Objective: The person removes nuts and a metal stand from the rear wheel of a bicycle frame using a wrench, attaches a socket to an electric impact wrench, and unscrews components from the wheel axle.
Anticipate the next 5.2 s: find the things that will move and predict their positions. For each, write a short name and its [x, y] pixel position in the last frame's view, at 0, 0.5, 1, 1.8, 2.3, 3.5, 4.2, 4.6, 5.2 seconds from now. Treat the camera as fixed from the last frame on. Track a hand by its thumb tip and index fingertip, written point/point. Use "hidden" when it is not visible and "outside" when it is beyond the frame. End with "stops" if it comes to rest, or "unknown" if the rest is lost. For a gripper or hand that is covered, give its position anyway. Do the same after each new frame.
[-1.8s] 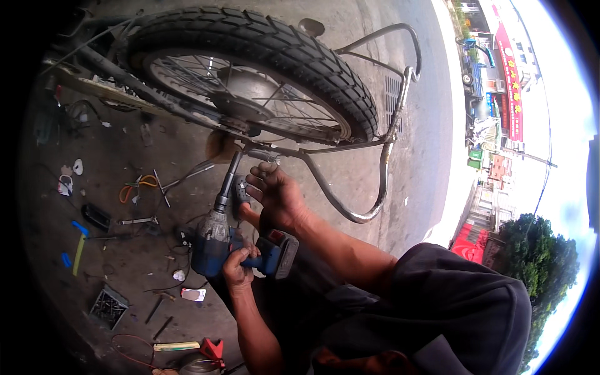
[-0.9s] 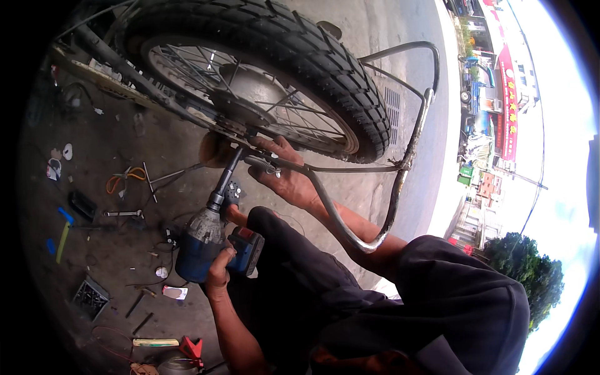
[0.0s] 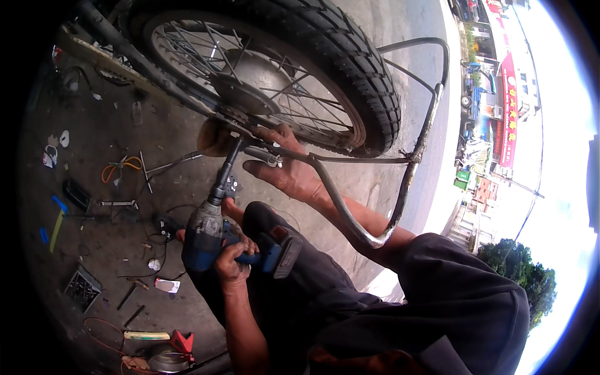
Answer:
blue cordless impact wrench: [210, 242] [193, 234] [178, 235] [155, 268] [201, 329] [434, 108] [406, 68] [394, 47] [355, 9]
long steel socket: [228, 165] [221, 162] [217, 160] [193, 195] [274, 256] [434, 51] outside [327, 26] [311, 52]
left hand: [237, 246]/[238, 228] [222, 245]/[226, 225] [209, 246]/[215, 240] [184, 285]/[193, 273] [228, 342]/[222, 330] [438, 105]/[432, 84] [406, 51]/[394, 46] [391, 35]/[370, 40] outside/[340, 22]
right hand: [253, 175]/[253, 143] [253, 146]/[236, 151] [248, 132]/[233, 130] [228, 160]/[217, 167] [317, 221]/[294, 227] [428, 34]/[424, 37] outside [321, 15]/[330, 32] [317, 45]/[314, 47]

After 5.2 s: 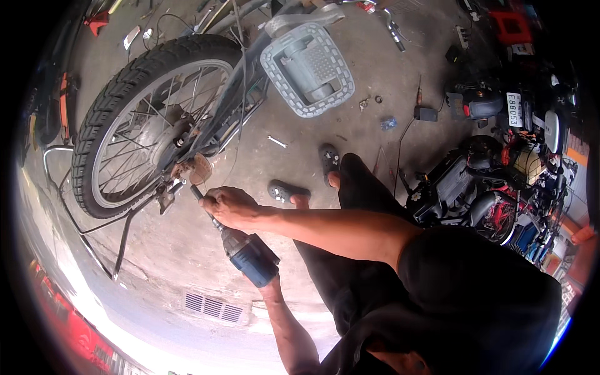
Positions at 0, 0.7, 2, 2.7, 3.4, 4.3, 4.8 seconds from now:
blue cordless impact wrench: [249, 257] [245, 244] [248, 242] [242, 240] [246, 246] [242, 241] [239, 245]
long steel socket: [202, 201] [192, 189] [195, 189] [199, 191] [192, 190] [198, 195] [198, 193]
left hand: [261, 250]/[235, 238] [249, 236]/[231, 227] [247, 240]/[233, 231] [250, 225]/[234, 220] [251, 226]/[231, 223] [244, 225]/[230, 217] [234, 248]/[215, 240]
right hand: [212, 211]/[213, 208] [195, 194]/[206, 197] [197, 191]/[203, 195] [194, 184]/[192, 181] [191, 200]/[202, 200] [190, 130]/[213, 126] [192, 129]/[213, 127]

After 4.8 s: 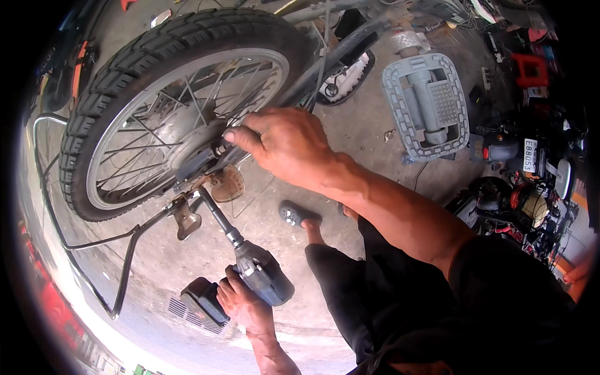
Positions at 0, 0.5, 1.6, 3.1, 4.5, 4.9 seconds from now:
blue cordless impact wrench: [257, 275] [263, 262] [285, 294] [307, 306] [229, 326] hidden
long steel socket: [215, 210] [214, 208] [256, 231] [262, 249] [215, 275] hidden
small axle nut: hidden hidden hidden hidden [359, 311] outside
left hand: [249, 277]/[230, 266] [255, 260]/[247, 256] [268, 287]/[274, 273] [313, 288]/[298, 283] [231, 330]/[232, 322] unknown
right hand: [233, 137]/[257, 139] [233, 135]/[253, 137] [242, 193]/[247, 209] [264, 203]/[266, 214] [398, 290]/[337, 299] outside

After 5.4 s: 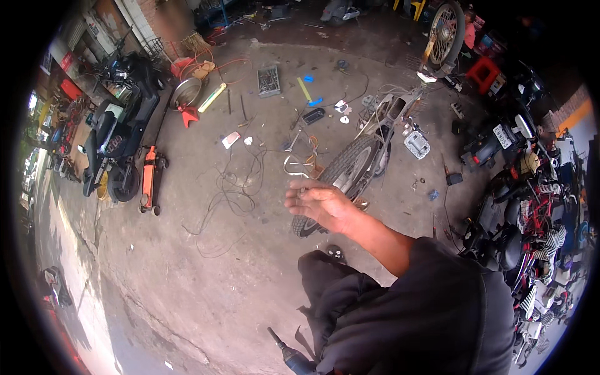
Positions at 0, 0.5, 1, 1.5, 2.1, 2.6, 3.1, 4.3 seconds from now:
right hand: [305, 196]/[293, 186] [238, 189]/[236, 192] [225, 133]/[224, 139] [256, 97]/[251, 101] [270, 40]/[270, 42] [268, 31]/[268, 32] [274, 11]/[274, 12] [229, 9]/[229, 10]

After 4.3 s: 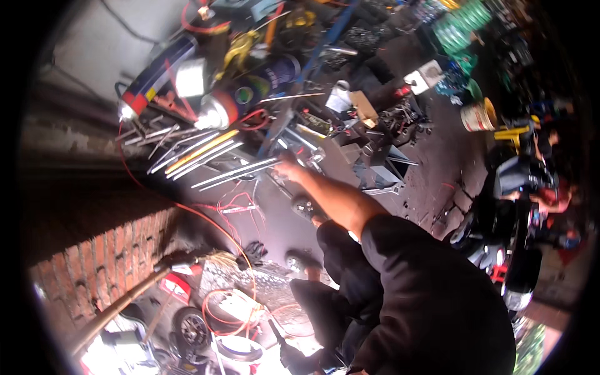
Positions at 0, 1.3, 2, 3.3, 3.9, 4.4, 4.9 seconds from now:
blue cordless impact wrench: hidden [391, 333] [410, 269] [397, 370] outside outside outside
long steel socket: hidden [361, 344] [407, 284] outside outside outside outside
right hand: [272, 156]/[271, 160] [276, 273]/[274, 268] [254, 353]/[255, 351] outside outside outside outside

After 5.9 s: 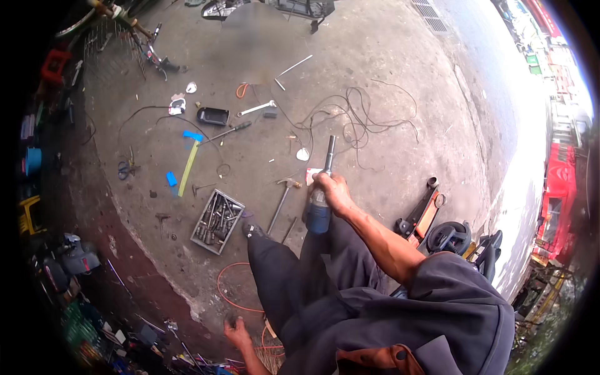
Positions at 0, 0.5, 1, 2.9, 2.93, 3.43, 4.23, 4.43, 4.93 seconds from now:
blue cordless impact wrench: [319, 210] [278, 170] [259, 179] [266, 177] [266, 177] [259, 199] [248, 248] [245, 251] [310, 263]
long steel socket: [330, 154] [270, 139] [238, 167] [242, 162] [243, 161] [238, 171] [223, 208] hidden hidden
short steel socket: hidden hidden hidden hidden hidden [248, 176] [251, 200] [251, 207] [338, 213]
left hand: [237, 319]/[231, 314] [266, 231]/[260, 225] [252, 226]/[245, 220] [251, 223]/[246, 217] [251, 223]/[246, 217] [262, 225]/[255, 221] [264, 244]/[257, 238] [259, 249]/[248, 238] [308, 276]/[300, 258]
right hand: [317, 177]/[313, 184] [268, 154]/[272, 158] [245, 179]/[248, 174] [249, 173]/[255, 168] [250, 172]/[255, 167] [243, 183]/[252, 184] [226, 210]/[235, 210] [243, 179]/[244, 190] [358, 162]/[347, 177]

